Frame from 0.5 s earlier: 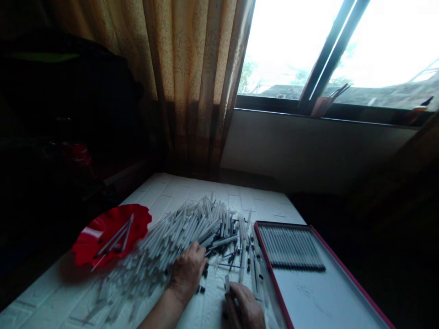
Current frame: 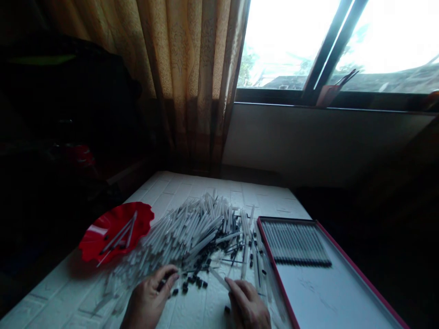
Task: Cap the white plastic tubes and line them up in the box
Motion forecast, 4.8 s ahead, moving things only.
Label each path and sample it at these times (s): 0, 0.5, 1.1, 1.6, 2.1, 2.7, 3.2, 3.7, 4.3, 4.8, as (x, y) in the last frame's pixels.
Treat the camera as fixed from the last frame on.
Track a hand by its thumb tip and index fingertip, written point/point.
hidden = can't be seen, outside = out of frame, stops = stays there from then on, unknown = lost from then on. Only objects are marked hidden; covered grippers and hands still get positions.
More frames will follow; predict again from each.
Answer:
white pen tube: (222, 281) (222, 289) (220, 292) (220, 297) (208, 308) (216, 297) (213, 307) (206, 314) stops
thin dark ink refill: (173, 275) (171, 285) (177, 286) (179, 290) (202, 307) hidden hidden hidden hidden hidden
small black end plug: hidden hidden hidden hidden hidden (175, 290) (186, 294) (185, 299) (189, 301) (189, 303)
left hand: (178, 272)/(178, 273) (154, 289)/(154, 285) (154, 289)/(154, 285) (155, 291)/(158, 285) (184, 315)/(195, 298) (170, 296)/(179, 291) (188, 293)/(189, 291) (188, 297)/(186, 296) (191, 299)/(191, 300) (191, 302)/(192, 302)
right hand: (235, 296)/(225, 280) (237, 302)/(226, 285) (235, 306)/(225, 287) (236, 307)/(224, 290) (227, 316)/(216, 304) (234, 315)/(223, 298) (232, 323)/(219, 307) (229, 326)/(216, 312) (230, 326)/(219, 310) (230, 326)/(224, 321)

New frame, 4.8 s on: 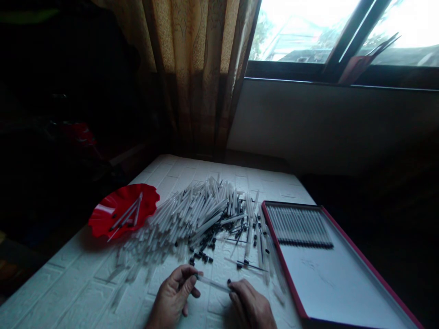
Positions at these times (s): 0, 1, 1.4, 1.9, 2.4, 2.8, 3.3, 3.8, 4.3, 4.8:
white pen tube: (215, 284) (215, 284) (215, 284) (214, 284) (219, 283) (220, 281) (227, 279) (246, 275) (226, 298) (224, 301)
small black end plug: (196, 275) (195, 274) (195, 275) (194, 275) (197, 278) (198, 277) (207, 290) hidden hidden hidden
translucent pen cap: hidden hidden hidden hidden hidden hidden hidden (148, 271) (189, 288) (190, 297)
left hand: (198, 274)/(198, 274) (197, 275)/(197, 273) (198, 274)/(197, 274) (197, 274)/(197, 274) (197, 279)/(198, 274) (201, 272)/(199, 281) (192, 284)/(192, 277) (148, 274)/(152, 269) (190, 289)/(195, 284) (195, 300)/(198, 294)
right hand: (236, 295)/(229, 291) (234, 295)/(227, 289) (235, 295)/(227, 292) (234, 295)/(227, 287) (239, 285)/(237, 295) (240, 287)/(236, 288) (240, 274)/(234, 270) (244, 284)/(237, 271) (225, 302)/(215, 292) (222, 304)/(213, 296)

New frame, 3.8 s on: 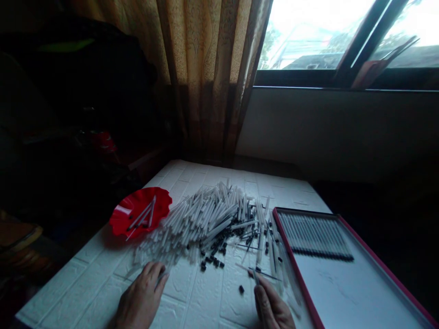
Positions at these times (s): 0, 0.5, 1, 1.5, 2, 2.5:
white pen tube: (259, 282) (239, 304) (238, 306) (236, 311) (235, 310) (231, 309)
translucent pen cap: (163, 271) (202, 290) (203, 299) (206, 297) (213, 303) (217, 303)
left hand: (162, 274)/(166, 270) (204, 291)/(208, 287) (208, 303)/(211, 297) (212, 301)/(216, 297) (211, 309)/(220, 301) (214, 306)/(215, 312)
right hand: (257, 291)/(250, 277) (239, 307)/(228, 297) (236, 308)/(226, 301) (238, 315)/(228, 305) (241, 314)/(232, 312) (241, 317)/(234, 316)

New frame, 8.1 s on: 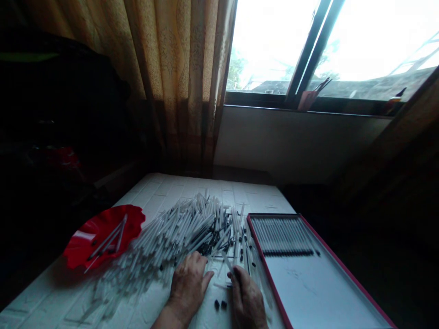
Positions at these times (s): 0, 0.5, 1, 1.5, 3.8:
white pen tube: (230, 267) (231, 267) (225, 269) (222, 272) (196, 313)
thin dark ink refill: (209, 259) (200, 258) (182, 268) (186, 271) hidden
left hand: (206, 271)/(208, 267) (190, 259)/(192, 261) (158, 279)/(165, 271) (163, 276)/(170, 275) (177, 305)/(179, 305)
right hand: (234, 279)/(230, 269) (239, 278)/(235, 266) (238, 279)/(232, 268) (235, 280)/(229, 271) (217, 322)/(206, 315)

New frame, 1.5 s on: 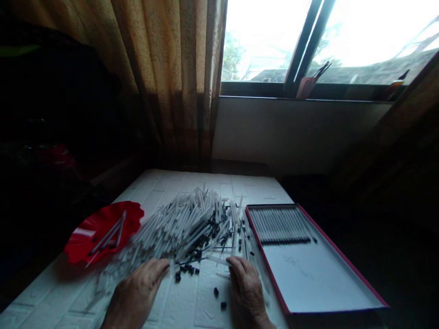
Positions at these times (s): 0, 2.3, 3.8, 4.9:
white pen tube: (221, 261) (196, 300) (199, 288) (203, 289)
small black end plug: hidden (179, 296) (184, 287) (185, 288)
left hand: (163, 267)/(170, 266) (177, 293)/(180, 293) (184, 285)/(185, 286) (183, 286)/(185, 285)
right hand: (234, 269)/(227, 260) (216, 307)/(205, 301) (215, 292)/(208, 287) (219, 293)/(215, 284)

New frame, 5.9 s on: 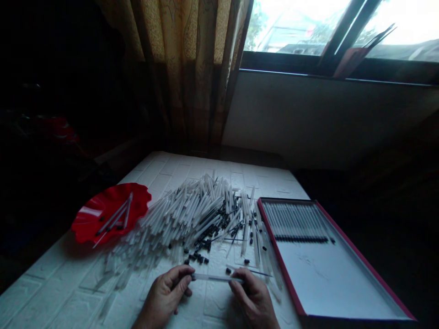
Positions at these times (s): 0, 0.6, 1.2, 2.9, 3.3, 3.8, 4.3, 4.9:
white pen tube: (213, 278) (217, 276) (231, 276) (213, 287) (213, 297) (211, 294) (209, 294) (223, 277)
small black end plug: (193, 276) (195, 278) (212, 290) hidden hidden hidden hidden hidden
translucent pen cap: hidden hidden hidden (201, 274) (199, 294) (201, 293) (201, 292) (210, 272)
left hand: (192, 277)/(192, 273) (195, 280)/(195, 277) (185, 294)/(192, 281) (202, 273)/(206, 269) (200, 301)/(208, 300) (199, 297)/(207, 297) (198, 295)/(205, 300) (200, 278)/(203, 271)
right hand: (231, 279)/(229, 281) (236, 272)/(234, 277) (237, 267)/(231, 267) (220, 298)/(211, 293) (225, 300)/(216, 298) (217, 298)/(218, 301) (215, 295)/(216, 298) (229, 283)/(225, 283)

